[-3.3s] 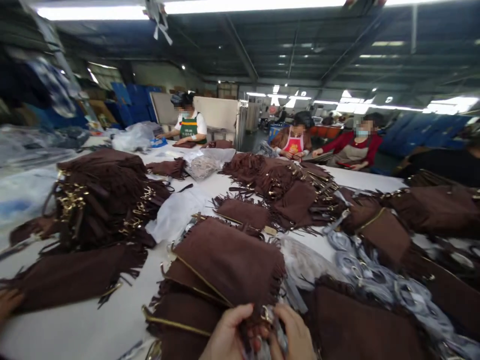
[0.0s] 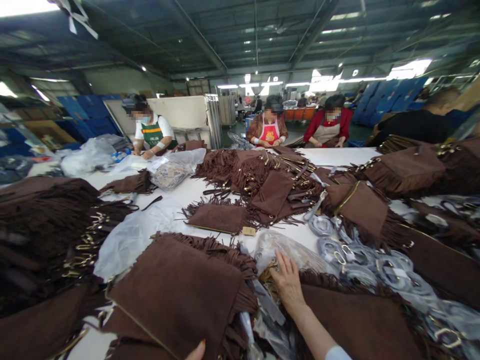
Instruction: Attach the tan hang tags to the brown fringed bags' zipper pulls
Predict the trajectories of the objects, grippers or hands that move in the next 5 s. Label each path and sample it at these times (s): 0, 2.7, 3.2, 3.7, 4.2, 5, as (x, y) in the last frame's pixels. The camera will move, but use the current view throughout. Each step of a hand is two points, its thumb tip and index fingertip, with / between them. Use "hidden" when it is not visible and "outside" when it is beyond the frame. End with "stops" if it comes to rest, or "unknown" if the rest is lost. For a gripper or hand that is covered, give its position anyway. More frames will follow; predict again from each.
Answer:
brown fringed bag with gold zipper: (179, 292) (199, 283) (200, 286) (201, 285) (203, 282) (204, 278)
right hand: (275, 272)/(270, 271) outside outside/(236, 354) outside/(231, 355) outside outside/(234, 349)

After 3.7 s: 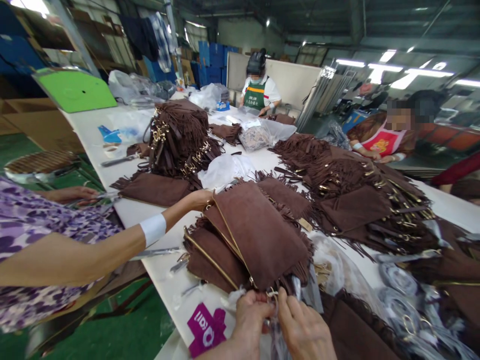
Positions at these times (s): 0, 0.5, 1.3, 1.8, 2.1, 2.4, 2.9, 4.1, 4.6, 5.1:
left hand: (273, 309)/(270, 302) (266, 297)/(267, 296) (272, 305)/(270, 296) (274, 294)/(271, 298) (275, 294)/(271, 298) (273, 294)/(272, 298) stops
right hand: (290, 310)/(279, 292) (288, 304)/(275, 296) (287, 305)/(281, 291) (283, 309)/(277, 297) (285, 308)/(279, 297) (289, 305)/(282, 293) (287, 308)/(278, 295) (285, 307)/(278, 291) (286, 306)/(278, 291) (280, 302)/(280, 293)

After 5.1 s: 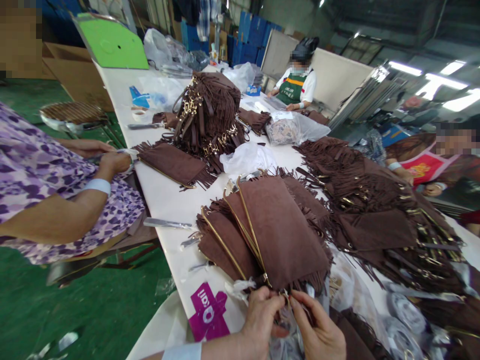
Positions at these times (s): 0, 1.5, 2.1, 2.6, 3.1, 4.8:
brown fringed bag with gold zipper: (283, 230) (282, 230) (283, 230) (284, 230) (285, 228) outside
left hand: (283, 298)/(283, 300) (281, 293)/(284, 291) (281, 291)/(285, 294) (284, 293)/(284, 289) (280, 292)/(283, 289) (339, 202)/(333, 203)
right hand: (292, 305)/(291, 296) (290, 302)/(284, 290) stops

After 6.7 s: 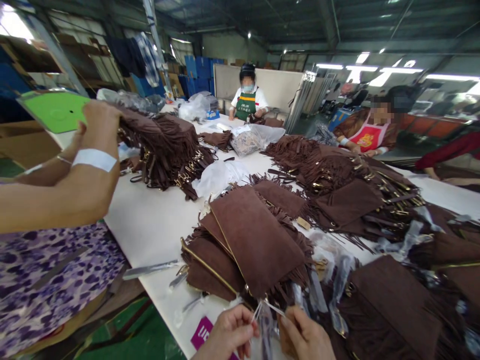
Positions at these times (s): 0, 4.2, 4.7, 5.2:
brown fringed bag with gold zipper: (257, 237) (248, 218) (267, 207) (290, 192)
tan hang tag with string: (287, 338) hidden hidden (299, 225)
left hand: (257, 325)/(255, 329) (227, 227)/(234, 219) unknown

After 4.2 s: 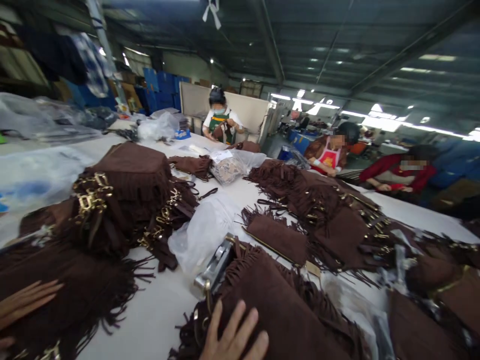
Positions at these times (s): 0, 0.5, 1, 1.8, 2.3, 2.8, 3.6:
brown fringed bag with gold zipper: (281, 320) (312, 304) (349, 286) (285, 334) (285, 332) (288, 344) outside

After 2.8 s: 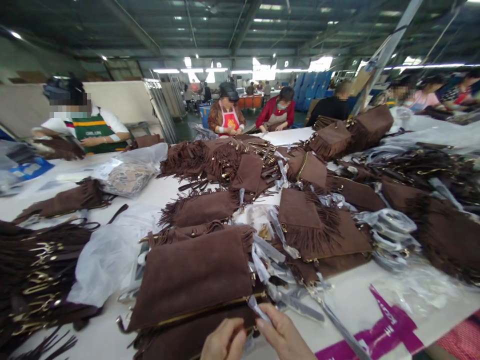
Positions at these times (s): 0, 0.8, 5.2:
brown fringed bag with gold zipper: (195, 275) (189, 272) (204, 307)
left hand: (242, 330)/(247, 323) (227, 284)/(234, 294) (281, 349)/(278, 347)
right hand: (256, 320)/(250, 320) (244, 295)/(241, 275) (278, 339)/(272, 351)

